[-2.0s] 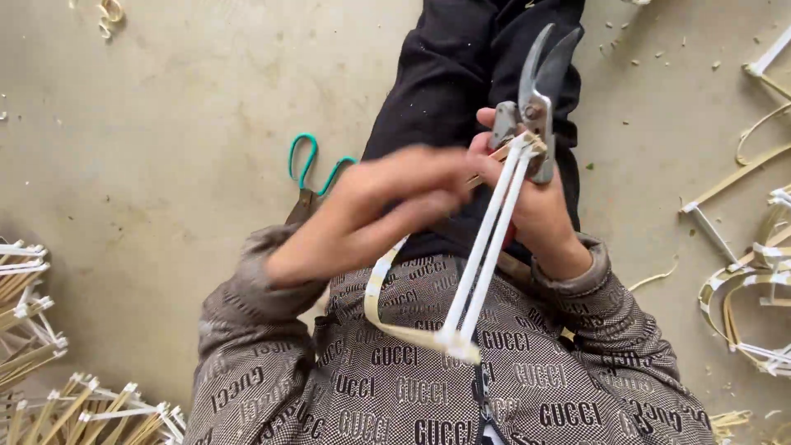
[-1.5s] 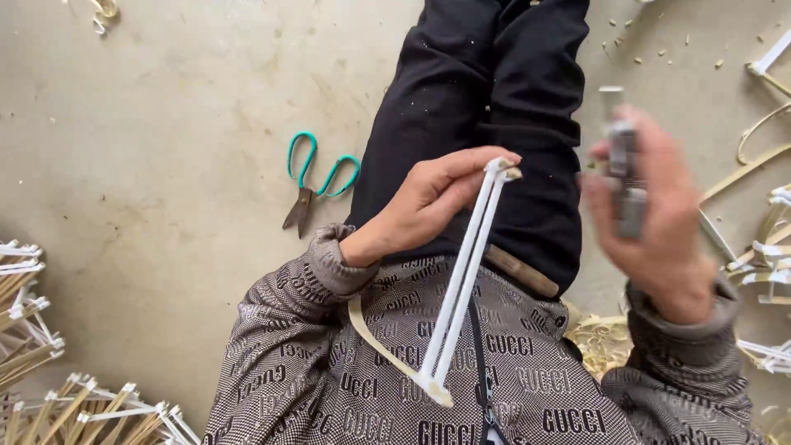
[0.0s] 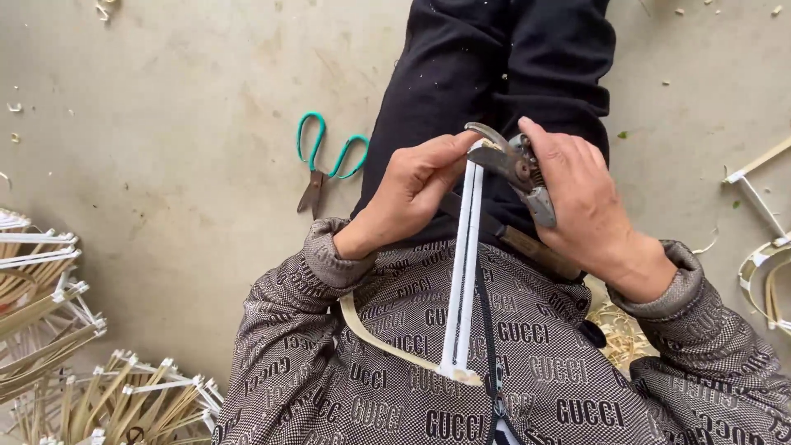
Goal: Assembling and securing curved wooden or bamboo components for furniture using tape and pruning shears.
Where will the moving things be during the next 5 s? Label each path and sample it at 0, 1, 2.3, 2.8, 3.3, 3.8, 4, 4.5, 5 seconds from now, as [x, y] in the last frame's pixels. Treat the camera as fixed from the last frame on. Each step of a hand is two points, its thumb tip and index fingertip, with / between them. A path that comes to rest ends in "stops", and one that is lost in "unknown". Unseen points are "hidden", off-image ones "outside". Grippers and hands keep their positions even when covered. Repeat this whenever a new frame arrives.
curved bamboo frame with white taped crossbars: [463, 266] [425, 221] [453, 143] [506, 244] [499, 180] [484, 190] [494, 182] [483, 191] [477, 198]
red-handled pruning shears: [525, 171] [495, 141] [524, 71] stops
knife with wooden handle: [519, 242] [519, 242] [492, 166] [487, 192] [485, 223] [502, 223] [456, 223] [453, 231] [456, 224]
left hand: [460, 160]/[481, 127] [429, 137]/[442, 107] [429, 187]/[445, 153] [445, 203]/[465, 182] [437, 206]/[458, 202] [430, 214]/[451, 208] [436, 212]/[457, 203] [428, 220]/[454, 211] [424, 225]/[449, 215]
right hand: [534, 187]/[529, 119] [499, 163]/[504, 114] [501, 189]/[495, 162] [500, 206]/[487, 170] [487, 224]/[474, 198] [500, 212]/[486, 198] [477, 225]/[469, 184] [480, 226]/[466, 200] [481, 230]/[463, 206]

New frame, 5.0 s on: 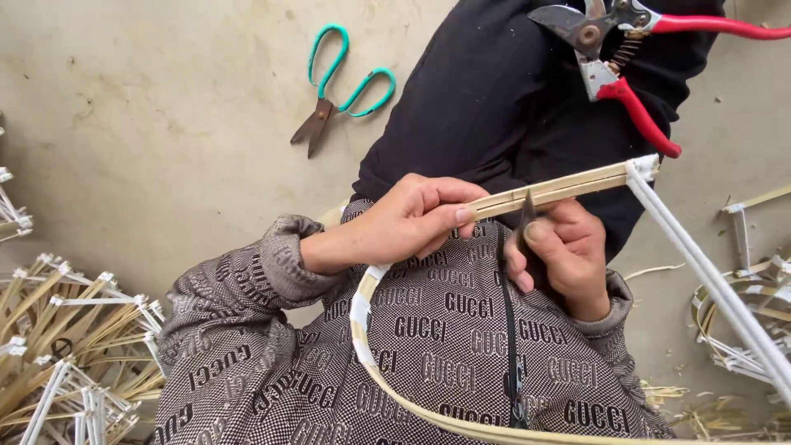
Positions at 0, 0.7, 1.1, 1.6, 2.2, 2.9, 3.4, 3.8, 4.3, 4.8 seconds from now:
curved bamboo frame with white taped crossbars: [538, 194] [554, 175] [550, 182] [545, 173] [543, 170] [540, 174] [521, 119] [515, 45] [583, 111] [588, 115]
knife with wooden handle: [526, 229] [493, 233] [535, 237] [535, 218] [537, 218] [517, 219] [582, 226] [547, 239] [644, 172] [547, 218]
left hand: [469, 211]/[496, 204] [484, 187]/[507, 194] [477, 195]/[498, 205] [474, 195]/[493, 199] [471, 195]/[490, 198] [472, 195]/[492, 200] [449, 153]/[471, 148] [485, 51]/[480, 9] [492, 138]/[520, 137] [498, 148]/[517, 146]
right hand: [528, 229]/[514, 197] [497, 227]/[513, 175] [542, 205]/[527, 192] [537, 215]/[528, 178] [534, 209]/[527, 170] [524, 218]/[527, 163] [588, 177]/[596, 134] [535, 165]/[528, 105] [641, 118]/[622, 88] [536, 177]/[533, 137]

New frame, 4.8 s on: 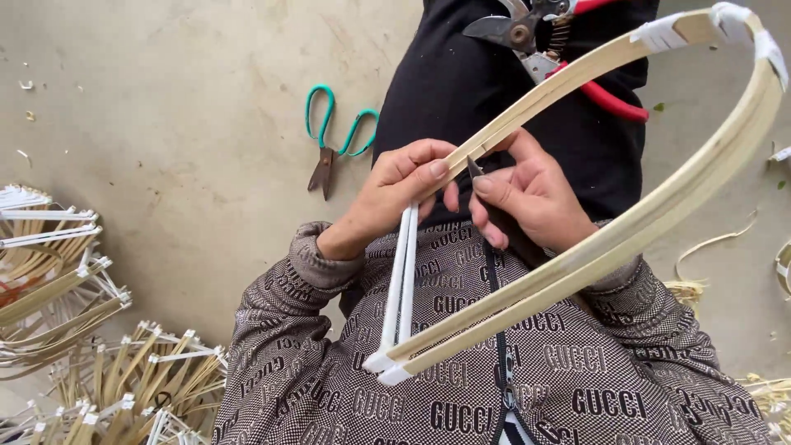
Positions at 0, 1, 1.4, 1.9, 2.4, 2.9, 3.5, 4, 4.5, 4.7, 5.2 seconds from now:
curved bamboo frame with white taped crossbars: [519, 114] [504, 146] [501, 145] [503, 146] [503, 147] [500, 145] [505, 147] [508, 147] [510, 137] [500, 135] [508, 139]
knife with wooden handle: [497, 216] [484, 198] [487, 197] [481, 198] [498, 212] [510, 215] [475, 204] [517, 223] [467, 206] [543, 225] [476, 205]
left hand: [443, 162]/[466, 155] [439, 181]/[463, 171] [435, 183]/[458, 173] [432, 186]/[456, 176] [430, 187]/[456, 177] [427, 186]/[452, 176] [430, 192]/[452, 183] [426, 190]/[452, 185] [432, 182]/[452, 186] [424, 177]/[444, 183] [429, 180]/[452, 178]
right hand: [483, 180]/[476, 144] [491, 192]/[483, 149] [491, 191]/[479, 153] [489, 195]/[475, 154] [497, 195]/[479, 161] [501, 185]/[476, 159] [483, 198]/[476, 148] [513, 179]/[499, 158] [469, 204]/[463, 158] [528, 159]/[522, 124] [483, 195]/[471, 150]

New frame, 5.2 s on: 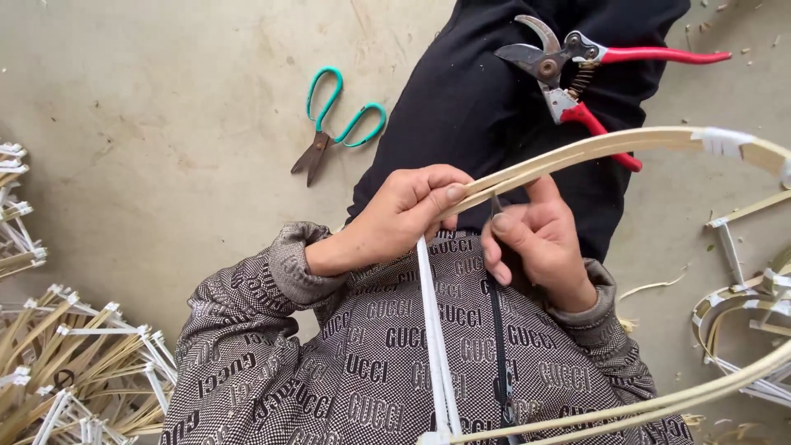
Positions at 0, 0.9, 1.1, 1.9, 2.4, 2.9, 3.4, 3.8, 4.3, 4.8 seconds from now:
curved bamboo frame with white taped crossbars: [544, 164] [547, 148] [532, 127] [544, 146] [540, 139] [537, 150] [535, 145] [535, 145] [536, 151] [541, 148]
knife with wooden handle: [499, 222] [502, 212] [558, 237] [522, 229] [558, 249] [521, 245] [546, 232] [522, 240] [523, 236] [513, 243]
left hand: [459, 189]/[478, 191] [457, 179]/[472, 167] [450, 162]/[463, 162] [463, 174]/[482, 174] [455, 173]/[475, 173] [460, 178]/[483, 179] [457, 181]/[480, 179] [461, 182]/[485, 179] [462, 205]/[488, 165] [465, 201]/[490, 165]
right hand: [509, 213]/[503, 168] [507, 192]/[491, 159] [548, 170]/[547, 117] [522, 192]/[514, 161] [559, 171]/[551, 128] [517, 189]/[519, 149] [550, 183]/[567, 122] [516, 192]/[520, 143] [513, 191]/[496, 165] [508, 196]/[493, 160]

